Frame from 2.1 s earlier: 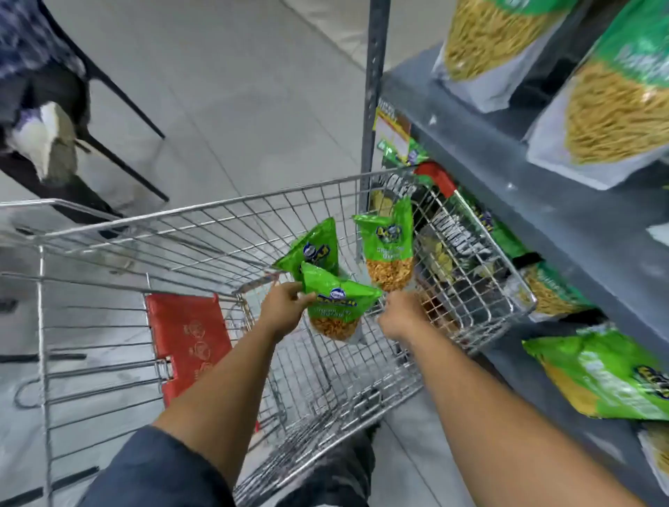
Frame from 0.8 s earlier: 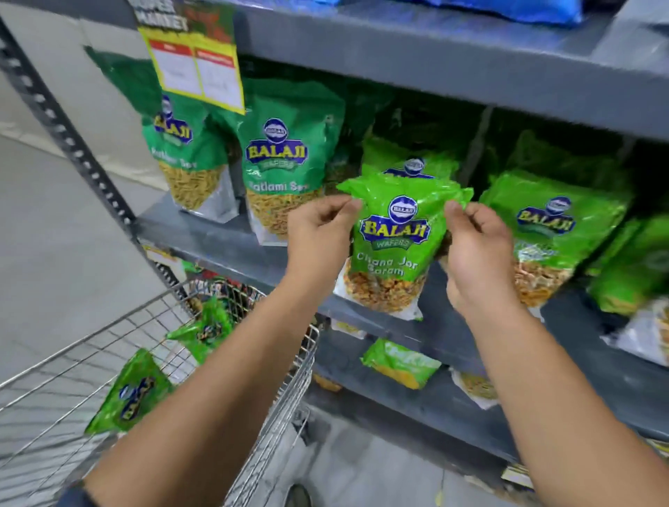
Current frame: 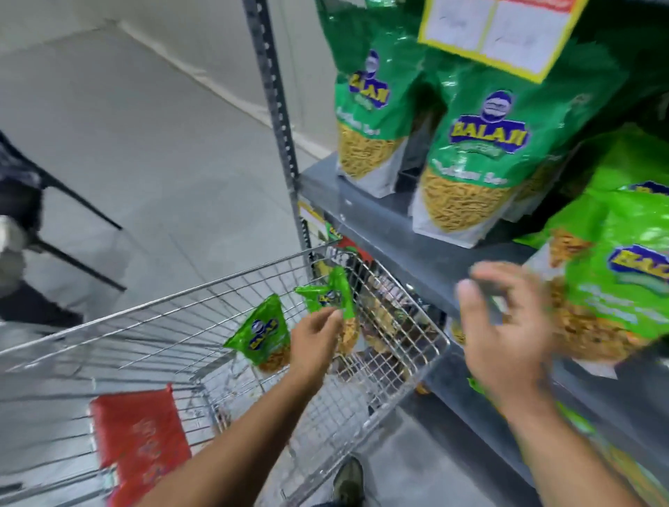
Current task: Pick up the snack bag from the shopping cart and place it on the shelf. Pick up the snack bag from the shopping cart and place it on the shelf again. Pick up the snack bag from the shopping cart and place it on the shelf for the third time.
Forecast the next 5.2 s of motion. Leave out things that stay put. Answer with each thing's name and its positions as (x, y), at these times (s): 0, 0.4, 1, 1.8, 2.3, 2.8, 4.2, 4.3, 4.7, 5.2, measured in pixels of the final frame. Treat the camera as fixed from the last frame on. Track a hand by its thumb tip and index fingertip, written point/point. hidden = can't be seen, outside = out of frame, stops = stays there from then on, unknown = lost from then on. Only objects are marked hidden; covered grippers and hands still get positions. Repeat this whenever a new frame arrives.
green Balaji Chana Jor Garam snack bag: (262, 335) (261, 330) (265, 328) outside outside outside stops
green Balaji Chana Jor Garam snack bag: (334, 301) (334, 301) (334, 301) (334, 301) (334, 301) (334, 301) (326, 305) (335, 303) (567, 377) outside
left hand: (343, 313)/(347, 310) (242, 348)/(240, 354) (240, 333)/(246, 333) outside outside (445, 330)/(449, 322) (306, 302)/(313, 309) (315, 292)/(320, 302) (544, 354)/(527, 348) outside
right hand: (469, 279)/(475, 268) (281, 331)/(287, 312) (282, 311)/(293, 322) outside outside outside (348, 304)/(343, 308) (358, 305)/(354, 310) (614, 386)/(593, 371) outside

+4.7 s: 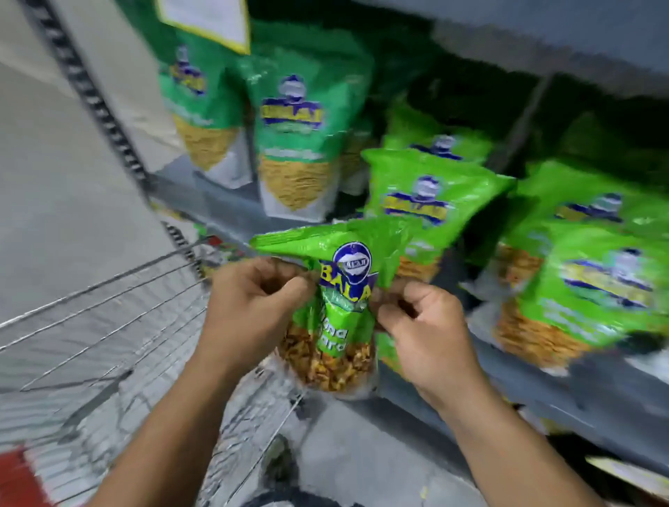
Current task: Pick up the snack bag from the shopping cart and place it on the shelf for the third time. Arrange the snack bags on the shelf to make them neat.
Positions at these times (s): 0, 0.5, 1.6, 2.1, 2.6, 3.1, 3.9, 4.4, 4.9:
green Balaji Chana Jor Garam snack bag: (337, 303) outside outside outside outside outside outside outside outside
left hand: (307, 287)/(307, 288) outside outside outside outside/(660, 399) (666, 439)/(656, 397) (665, 435)/(646, 386) outside/(659, 392) (501, 374)/(470, 309)
right hand: (364, 300)/(352, 293) outside outside outside outside outside outside outside outside

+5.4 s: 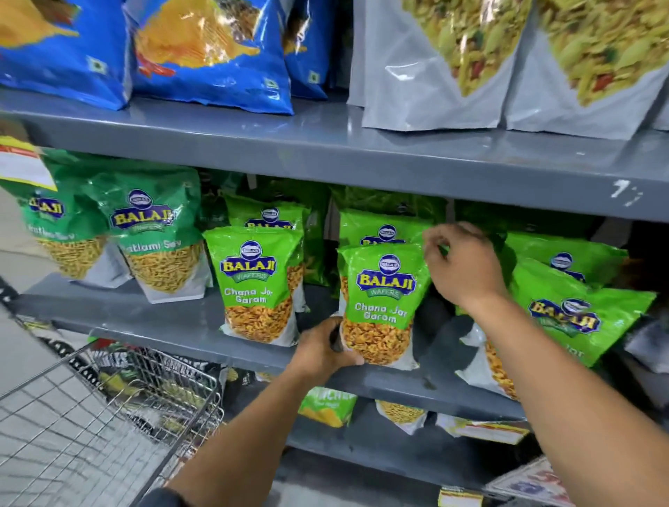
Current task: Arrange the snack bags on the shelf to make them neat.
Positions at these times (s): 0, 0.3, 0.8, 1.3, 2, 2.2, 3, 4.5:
left hand: (366, 359)/(353, 328) (365, 359)/(358, 327) (363, 357)/(354, 328) (364, 358)/(356, 327) (263, 344)/(242, 311) (262, 343)/(243, 314) (262, 341)/(242, 307) (469, 391)/(461, 358)
right hand: (429, 244)/(424, 237) (342, 247)/(351, 249) (355, 238)/(365, 225) (425, 260)/(425, 244) (294, 232)/(297, 236) (300, 231)/(298, 234) (263, 247)/(279, 225) (545, 409)/(572, 382)

